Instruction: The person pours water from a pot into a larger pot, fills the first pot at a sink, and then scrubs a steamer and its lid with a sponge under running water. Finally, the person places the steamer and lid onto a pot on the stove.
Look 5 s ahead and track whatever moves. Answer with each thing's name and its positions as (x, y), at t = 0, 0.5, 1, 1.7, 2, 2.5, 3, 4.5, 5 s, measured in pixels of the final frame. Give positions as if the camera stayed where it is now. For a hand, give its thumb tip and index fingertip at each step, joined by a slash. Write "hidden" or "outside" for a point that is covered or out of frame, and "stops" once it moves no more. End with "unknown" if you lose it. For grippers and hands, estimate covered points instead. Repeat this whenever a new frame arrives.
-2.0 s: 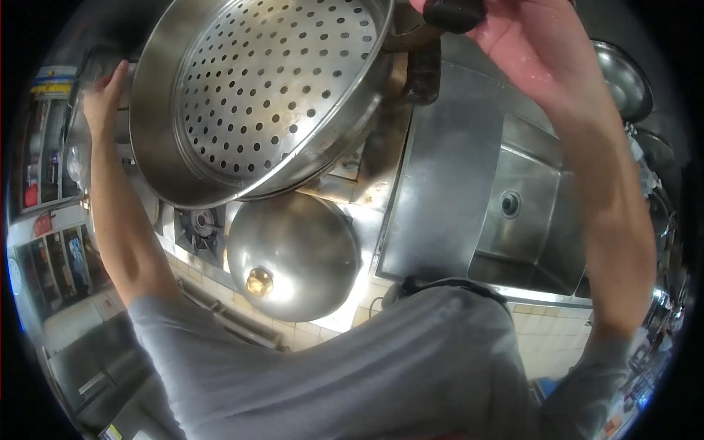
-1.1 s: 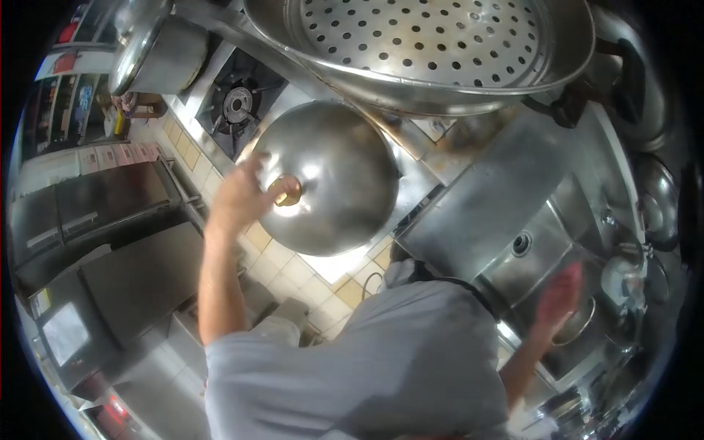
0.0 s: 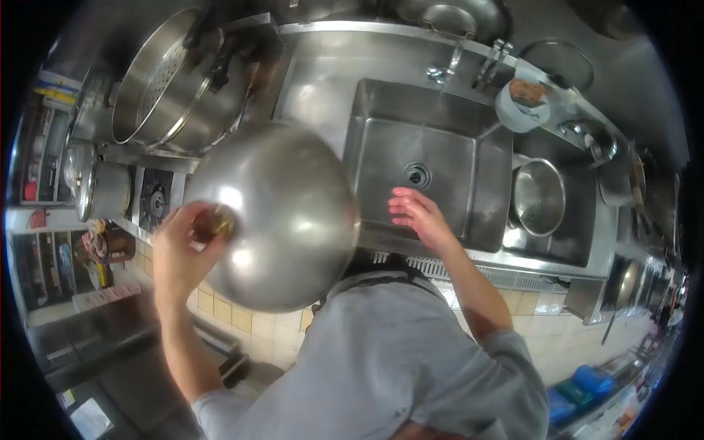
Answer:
domed steel lid with gold knob: (273, 216) (428, 191) (442, 181) (446, 149) (433, 159) (445, 150) (454, 129) (399, 154) (405, 155)
brown scouring sponge: (527, 91) (527, 91) (527, 91) (527, 91) (527, 91) (521, 88) (520, 99) (426, 134) (406, 108)
left hand: (218, 232)/(208, 205) (401, 159)/(403, 135) (417, 134)/(417, 118) (463, 101)/(450, 87) (440, 157)/(455, 140) (448, 145)/(424, 140) (467, 113)/(453, 105) (379, 116)/(378, 130) (387, 114)/(383, 126)
right hand: (406, 198)/(395, 192) (504, 251)/(490, 232) (474, 252)/(481, 211) (464, 156)/(458, 149) (443, 174)/(443, 178) (527, 88)/(526, 78) (529, 92)/(528, 86) (425, 121)/(427, 122) (415, 106)/(416, 107)

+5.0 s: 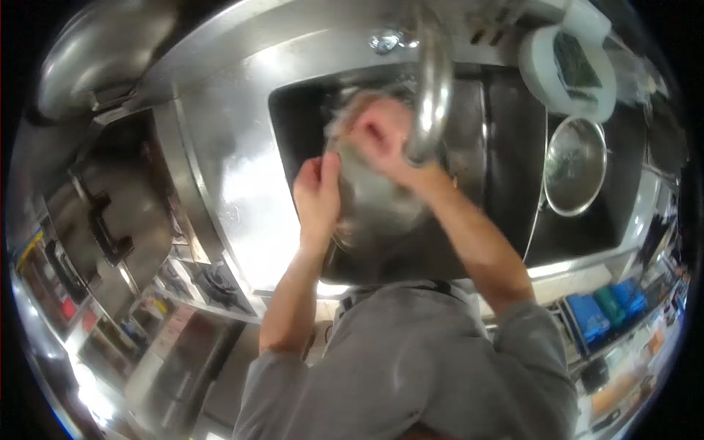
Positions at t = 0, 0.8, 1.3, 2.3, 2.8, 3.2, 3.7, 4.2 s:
domed steel lid with gold knob: (380, 176) (381, 178) (381, 170) (386, 203) (392, 202) (416, 180) (400, 201) (426, 177)
brown scouring sponge: (357, 112) (447, 194) (401, 99) (363, 106) (461, 195) (430, 198) (463, 203) (490, 191)
left hand: (326, 158)/(330, 166) (311, 155)/(327, 156) (328, 150)/(339, 149) (340, 175)/(335, 160) (324, 169)/(345, 162) (342, 143)/(360, 137) (352, 178)/(360, 161) (405, 145)/(411, 133)
right hand: (366, 129)/(370, 123) (446, 204)/(454, 199) (414, 118)/(415, 111) (377, 131)/(366, 117) (462, 180)/(462, 177) (446, 233)/(452, 228) (471, 195)/(469, 195) (513, 195)/(511, 190)

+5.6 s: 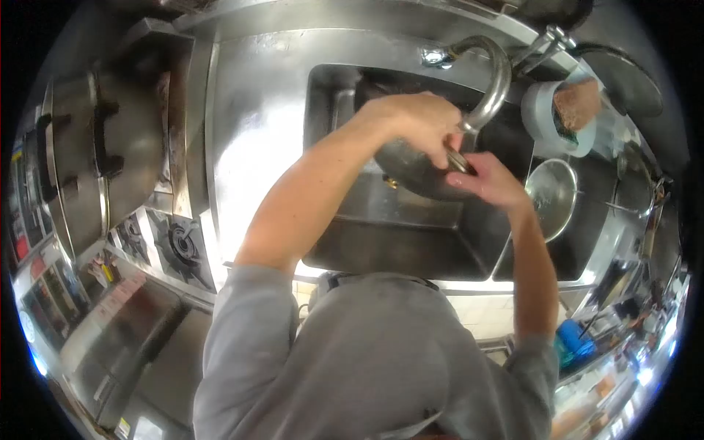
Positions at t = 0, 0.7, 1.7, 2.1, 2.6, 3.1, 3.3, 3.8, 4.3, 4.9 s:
domed steel lid with gold knob: (416, 154) (461, 183) (436, 172) (425, 166) (415, 146) (420, 131) (435, 124) (446, 140) (425, 169) (416, 155)
left hand: (440, 162)/(442, 150) (406, 172)/(399, 148) (349, 121)/(363, 133) (385, 158)/(396, 135) (484, 122)/(472, 119) (466, 136)/(451, 106) (450, 121)/(436, 73) (496, 160)/(484, 131) (414, 157)/(414, 151) (361, 104)/(376, 108)
right hand: (446, 183)/(450, 179) (487, 230)/(487, 213) (524, 225)/(506, 205) (479, 205)/(474, 196) (473, 178)/(480, 166) (463, 191)/(466, 180) (457, 181)/(462, 166) (455, 181)/(453, 174) (454, 198)/(460, 185) (429, 115)/(426, 103)

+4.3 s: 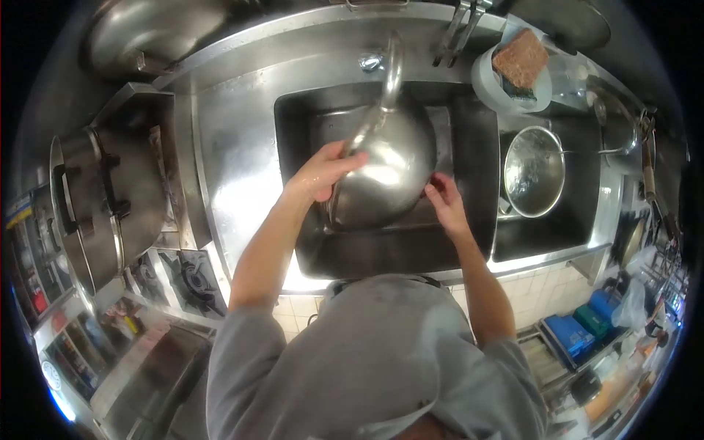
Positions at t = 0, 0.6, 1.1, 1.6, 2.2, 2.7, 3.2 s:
domed steel lid with gold knob: (383, 163) (378, 154) (410, 150) (397, 165) (385, 249) (457, 330) (354, 302)
left hand: (366, 154)/(369, 149) (318, 121)/(333, 121) (361, 111)/(370, 109) (385, 121)/(381, 116) (416, 299)/(416, 265) (451, 376)/(467, 355) (297, 352)/(301, 315)
right hand: (428, 187)/(433, 174) (372, 114)/(368, 104) (365, 110)/(360, 114) (506, 227)/(498, 227) (459, 224)/(453, 218) (504, 257)/(491, 230) (472, 327)/(482, 314)

